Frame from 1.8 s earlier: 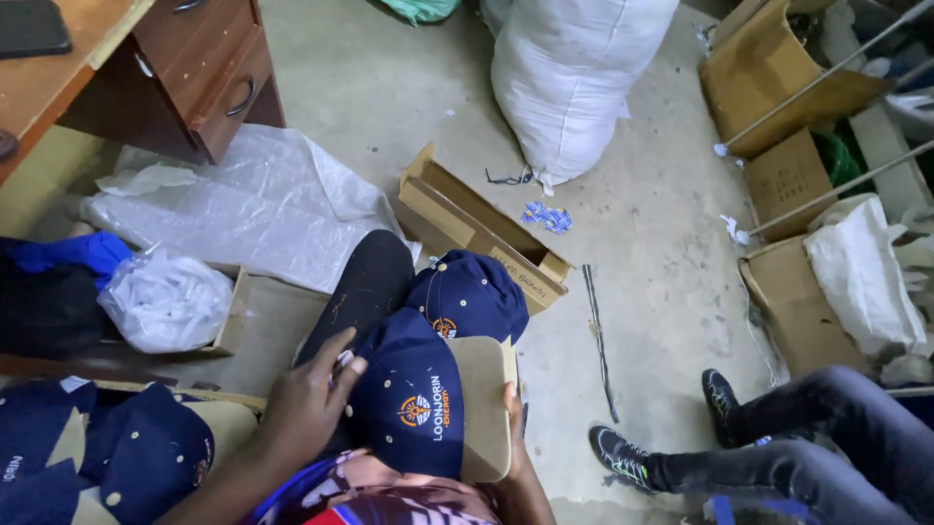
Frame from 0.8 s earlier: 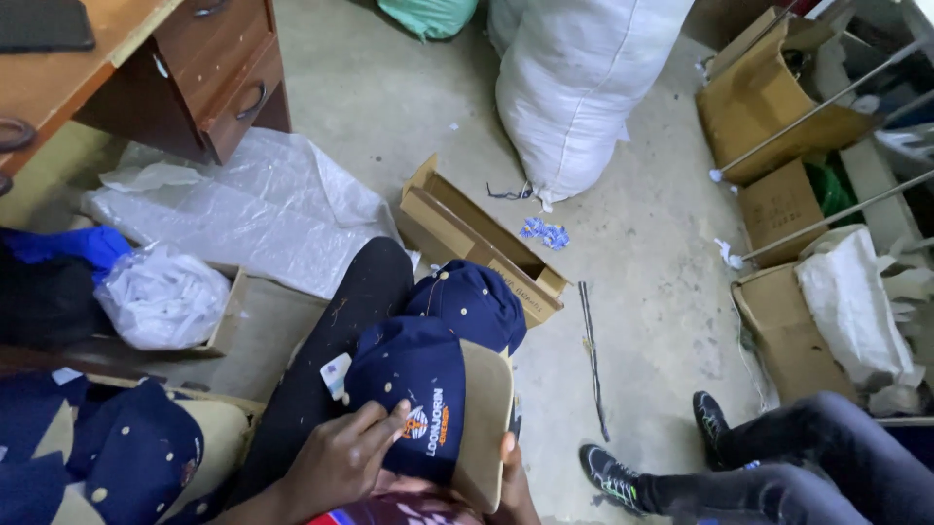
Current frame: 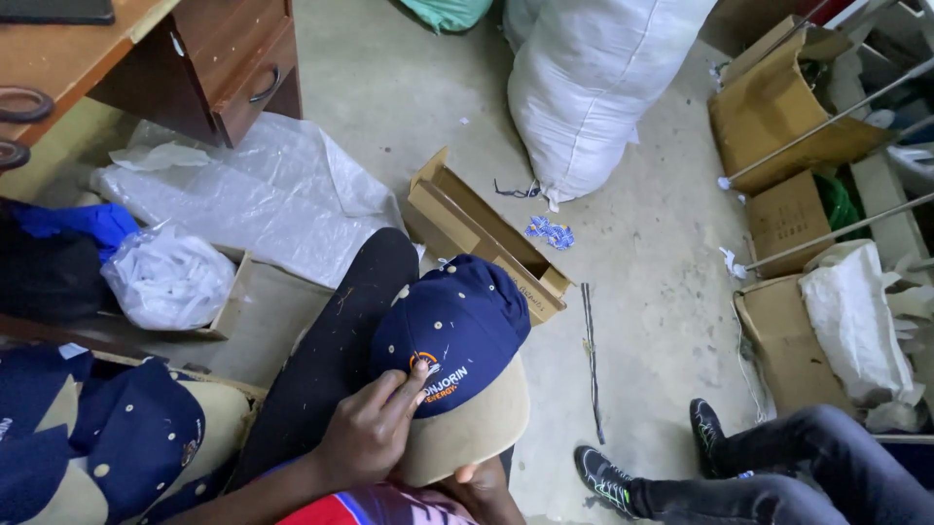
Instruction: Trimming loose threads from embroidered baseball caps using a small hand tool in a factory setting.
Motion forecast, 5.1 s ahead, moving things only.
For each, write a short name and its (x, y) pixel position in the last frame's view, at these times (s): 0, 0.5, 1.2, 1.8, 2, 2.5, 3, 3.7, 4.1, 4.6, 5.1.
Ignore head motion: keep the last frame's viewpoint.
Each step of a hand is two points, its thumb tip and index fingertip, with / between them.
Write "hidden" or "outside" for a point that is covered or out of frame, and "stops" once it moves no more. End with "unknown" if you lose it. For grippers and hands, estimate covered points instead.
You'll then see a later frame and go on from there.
navy baseball cap with tan brim: (447, 372) (447, 376) (445, 373) (445, 381) (443, 381) (433, 383) stops
purple thread snips: (417, 382) (420, 382) (414, 387) (400, 394) (414, 395) (413, 401) stops
left hand: (416, 398)/(424, 367) (420, 396)/(429, 362) (405, 401)/(426, 376) (406, 415)/(424, 382) (414, 415)/(431, 386) (405, 421)/(422, 393) (410, 419)/(426, 392) (411, 425)/(423, 398) (410, 419)/(422, 395) (411, 422)/(423, 399) (399, 423)/(422, 396)
right hand: (478, 469)/(443, 380) (483, 469)/(445, 377) (493, 448)/(461, 380) (512, 440)/(462, 389) (502, 441)/(457, 390) (485, 431)/(459, 368) (477, 431)/(462, 378) (499, 404)/(448, 375) (492, 401)/(444, 376) (488, 403)/(442, 376) (495, 401)/(445, 374)

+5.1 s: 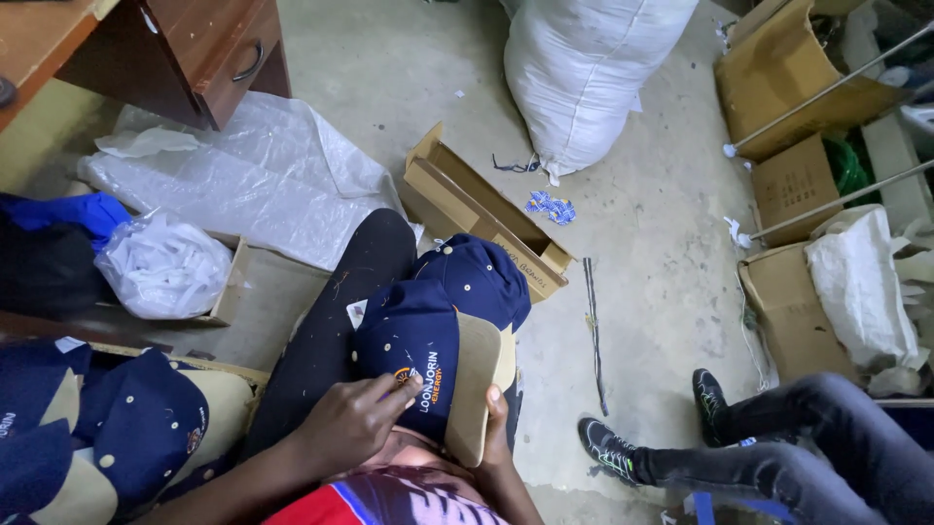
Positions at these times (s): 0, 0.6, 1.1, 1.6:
left hand: (397, 408)/(419, 381) (418, 415)/(425, 385) (412, 404)/(423, 387) (412, 397)/(430, 385)

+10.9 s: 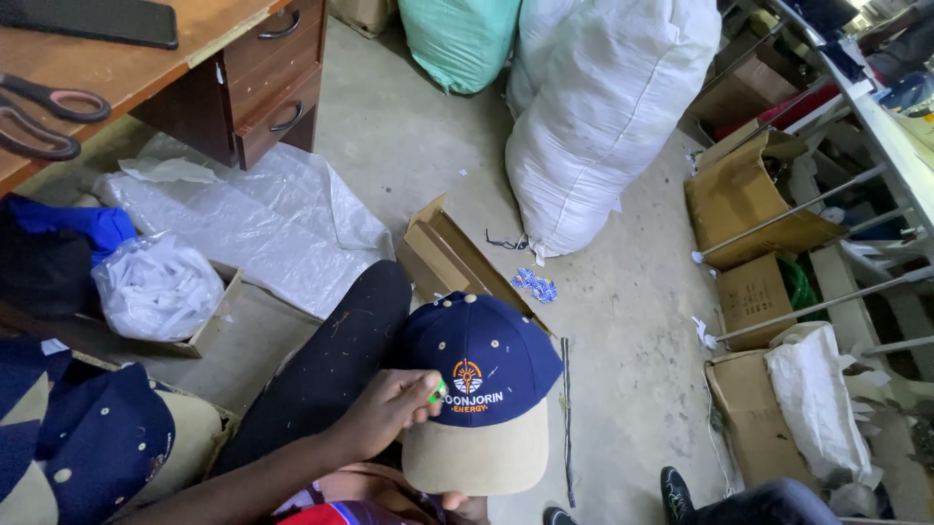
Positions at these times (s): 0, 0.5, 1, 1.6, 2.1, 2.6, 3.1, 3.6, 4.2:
navy baseball cap with tan brim: hidden hidden (410, 387) outside outside hidden hidden hidden hidden
navy baseball cap with tan brim: hidden (454, 367) (454, 367) (454, 367) (454, 367) (454, 367) (454, 367) (457, 371) (407, 288)
purple thread snips: hidden outside outside outside outside (190, 295) (376, 362) (429, 457) hidden
green lighter: (436, 392) (411, 392) (327, 308) (22, 339) outside hidden hidden hidden hidden
left hand: (430, 384)/(436, 417) (409, 410)/(447, 387) (347, 344)/(342, 314) (6, 376)/(18, 369) outside unknown

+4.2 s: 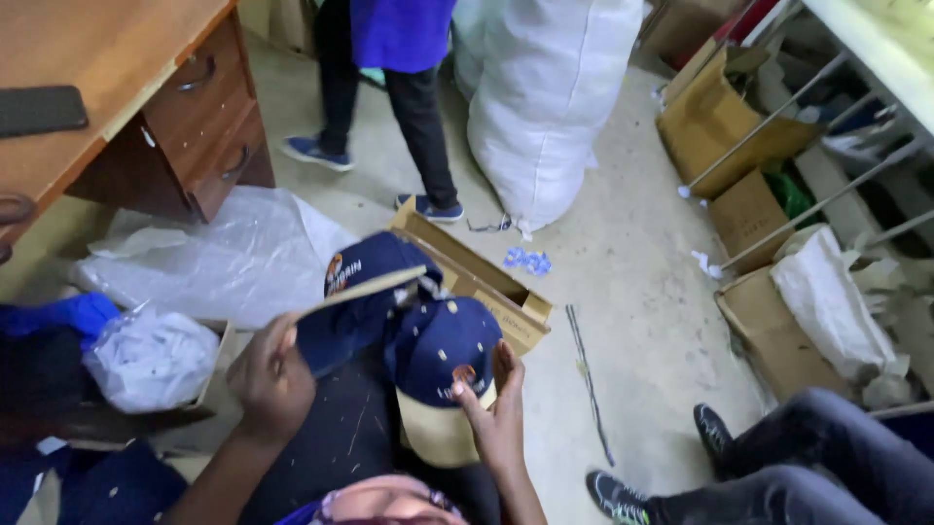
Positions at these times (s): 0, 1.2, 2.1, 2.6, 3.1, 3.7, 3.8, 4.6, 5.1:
navy baseball cap with tan brim: (358, 299) (418, 401) (428, 420) (433, 433) (424, 435) (431, 434) stops
purple thread snips: hidden (277, 378) (321, 401) (332, 400) (357, 381) (410, 441) (411, 441) (407, 438) (414, 438)
left hand: (289, 334)/(291, 315) (307, 363)/(323, 370) (350, 396)/(362, 385) (357, 396)/(371, 393) (351, 386)/(359, 371) (413, 466)/(427, 423) (411, 467)/(429, 424) (409, 461)/(437, 430) (400, 452)/(437, 432)
right hand: (459, 381)/(502, 342) (467, 394)/(517, 340) (476, 414)/(465, 373) (488, 434)/(483, 385) (465, 441)/(461, 392) (466, 433)/(460, 387) (467, 433)/(462, 387) (467, 441)/(460, 398) (470, 444)/(462, 404)

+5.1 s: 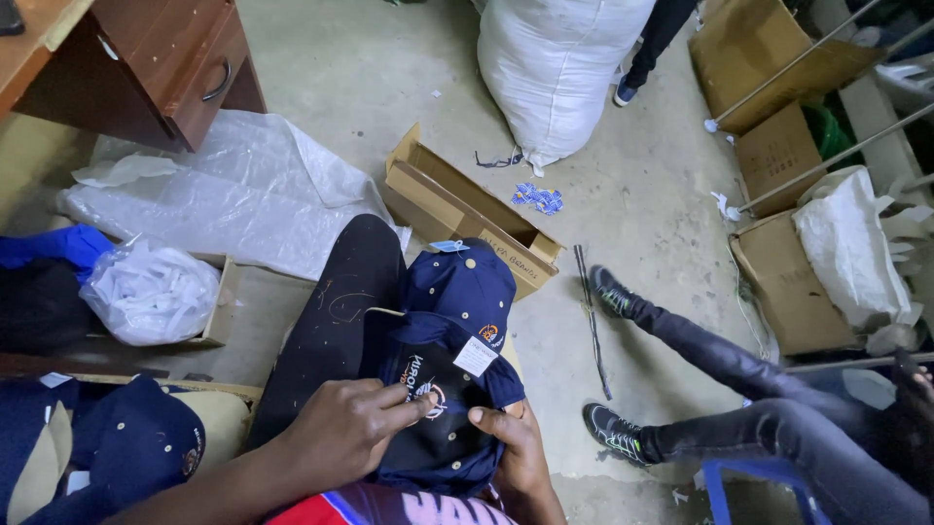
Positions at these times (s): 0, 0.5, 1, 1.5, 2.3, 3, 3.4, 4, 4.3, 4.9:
navy baseball cap with tan brim: (438, 398) (441, 396) (439, 400) (442, 396) (447, 398) (442, 396) (442, 393) (447, 390) (452, 387) (457, 389)
purple thread snips: (413, 400) (412, 399) (418, 411) (413, 408) (423, 406) (422, 407) (418, 410) (433, 412) stops
left hand: (398, 415)/(438, 395) (408, 422)/(438, 394) (420, 433)/(439, 399) (411, 436)/(437, 399) (422, 424)/(442, 402) (420, 434)/(440, 397) (428, 439)/(443, 395) (437, 435)/(450, 391) stops
right hand: (472, 412)/(465, 366) (475, 411)/(470, 365) (475, 414)/(469, 361) (477, 414)/(475, 362) (482, 414)/(479, 363) (485, 413)/(479, 366) (487, 414)/(486, 363) (494, 414)/(492, 367) (497, 414)/(499, 365) (506, 412)/(503, 360)

